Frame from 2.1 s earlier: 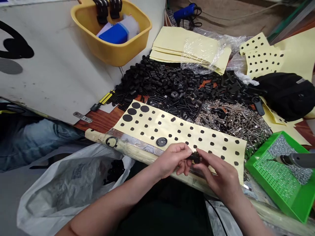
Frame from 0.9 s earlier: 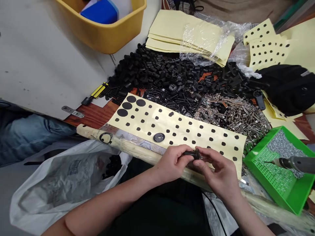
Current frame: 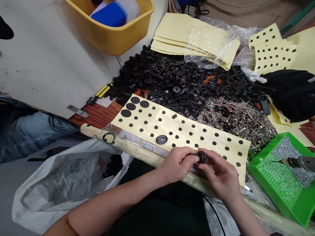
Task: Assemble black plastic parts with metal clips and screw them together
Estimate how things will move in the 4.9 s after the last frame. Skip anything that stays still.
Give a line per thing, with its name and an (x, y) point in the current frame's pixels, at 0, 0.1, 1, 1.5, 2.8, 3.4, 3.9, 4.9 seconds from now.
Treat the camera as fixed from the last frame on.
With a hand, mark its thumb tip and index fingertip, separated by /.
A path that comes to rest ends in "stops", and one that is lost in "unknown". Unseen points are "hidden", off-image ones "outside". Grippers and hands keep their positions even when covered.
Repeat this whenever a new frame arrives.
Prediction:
black plastic hub piece with metal clip: (200, 157) (200, 158) (199, 159) (200, 156) (195, 159) (193, 157) (203, 159) (202, 161)
left hand: (198, 157)/(197, 166) (197, 159)/(197, 167) (195, 159)/(198, 163) (197, 156)/(197, 161) (200, 172)/(203, 157) (198, 169)/(201, 156) (200, 159)/(197, 156) (198, 164)/(198, 163)
right hand: (200, 162)/(199, 151) (200, 162)/(199, 152) (198, 163)/(196, 152) (210, 161)/(207, 152) (206, 165)/(205, 169) (205, 162)/(201, 165) (204, 165)/(208, 151) (203, 167)/(203, 155)

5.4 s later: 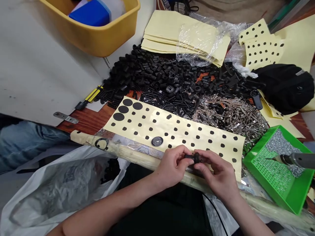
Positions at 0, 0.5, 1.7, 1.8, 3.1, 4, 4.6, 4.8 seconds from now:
black plastic hub piece with metal clip: (195, 158) (195, 155) (195, 157) (195, 157) (202, 146) (202, 150) (201, 146) (199, 147)
left hand: (192, 161)/(192, 160) (193, 154)/(190, 156) (194, 158)/(190, 157) (192, 160)/(190, 158) (205, 155)/(197, 148) (202, 154)/(196, 150) (203, 149)/(194, 145) (203, 151)/(194, 147)
right hand: (196, 163)/(196, 153) (194, 162)/(194, 149) (196, 161)/(194, 152) (195, 162)/(193, 151) (212, 149)/(205, 144) (202, 156)/(203, 146) (208, 148)/(207, 140) (206, 146)/(204, 149)

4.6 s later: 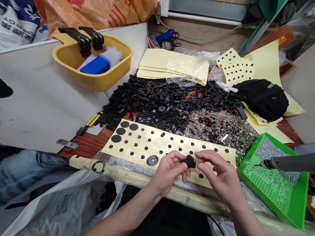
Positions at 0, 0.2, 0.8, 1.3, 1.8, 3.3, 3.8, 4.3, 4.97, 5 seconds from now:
black plastic hub piece with metal clip: (190, 161) (189, 162) (191, 160) (190, 163) (192, 159) hidden hidden (224, 130) (212, 154) (210, 155)
black plastic crank arm with ring end: hidden hidden hidden hidden hidden hidden hidden (200, 108) (190, 156) (190, 157)
left hand: (191, 164)/(185, 161) (192, 166)/(186, 162) (192, 165)/(190, 160) (188, 170)/(190, 169) (193, 167)/(187, 159) (191, 92)/(189, 92) (213, 92)/(212, 89) (198, 104)/(204, 103) (197, 163)/(189, 146) (197, 165)/(190, 146)
right hand: (197, 163)/(195, 154) (196, 161)/(194, 164) (194, 164)/(191, 154) (193, 165)/(191, 160) (200, 162)/(197, 157) unknown

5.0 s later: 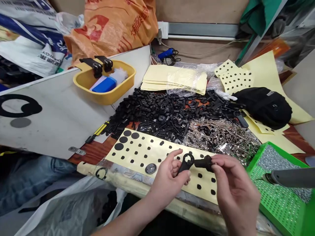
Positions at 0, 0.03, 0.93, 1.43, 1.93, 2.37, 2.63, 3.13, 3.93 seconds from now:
black plastic hub piece with metal clip: (204, 163) (202, 164) (196, 165) (195, 166) (200, 178) (204, 181) (207, 184) (202, 179) (204, 175)
black plastic crank arm with ring end: (185, 165) (185, 166) (187, 168) (185, 171) (189, 183) (195, 184) (199, 184) (193, 177) (193, 181)
left hand: (191, 173)/(185, 155) (191, 174)/(186, 155) (191, 173)/(191, 158) (193, 171)/(192, 159) (197, 185)/(202, 169) (202, 189)/(208, 171) (205, 191)/(211, 173) (197, 181)/(201, 169) (194, 187)/(200, 167)
right hand: (215, 165)/(214, 165) (214, 166)/(212, 166) (203, 169)/(199, 165) (199, 174)/(199, 168) (203, 177)/(197, 168) (208, 179)/(202, 171) (212, 181)/(205, 174) (206, 188)/(207, 166) (202, 182)/(208, 169)

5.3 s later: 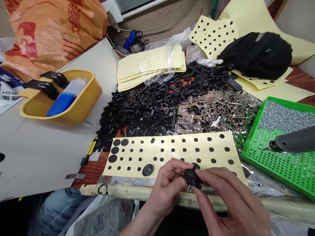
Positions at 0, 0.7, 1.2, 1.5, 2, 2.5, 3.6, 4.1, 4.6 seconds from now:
black plastic hub piece with metal clip: (191, 177) (211, 175) (233, 176) (226, 169) (218, 164) (246, 151) (234, 147) stops
black plastic crank arm with ring end: (195, 182) (216, 181) (235, 194) (223, 190) (209, 183) (239, 170) (229, 164) stops
gray electric screwdriver: (297, 141) (297, 141) (297, 141) (297, 141) outside hidden outside hidden hidden
left hand: (189, 178)/(190, 169) (211, 176)/(215, 168) (235, 185)/(238, 170) (217, 168)/(230, 166) (208, 161)/(220, 160) (252, 150)/(243, 152) (239, 144)/(233, 146) stops
right hand: (201, 185)/(198, 173) (220, 184)/(222, 176) (239, 184)/(242, 177) unknown

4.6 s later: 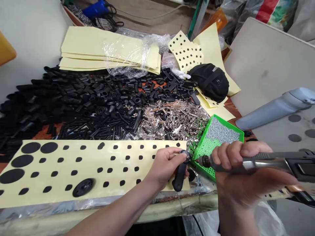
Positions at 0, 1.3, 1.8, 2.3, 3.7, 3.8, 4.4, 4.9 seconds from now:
black plastic hub piece with metal clip: (186, 156) (185, 157) (186, 155) (184, 155) (182, 159) (182, 159) (180, 160) (183, 159)
black plastic crank arm with ring end: (180, 174) (178, 175) (177, 171) (176, 172) (174, 166) stops
gray electric screwdriver: (271, 163) (259, 155) (298, 159) (291, 155) (248, 160) (248, 160) (236, 156) (266, 162)
left hand: (191, 154)/(187, 156) (190, 155)/(187, 157) (188, 152)/(185, 151) (189, 159)/(186, 151) (184, 165)/(186, 161) (184, 165)/(186, 161) (178, 167)/(184, 164) (183, 166)/(186, 158)
right hand: (303, 184)/(248, 160) (229, 159)/(225, 154) (282, 156)/(264, 148) (250, 145)/(248, 148) unknown

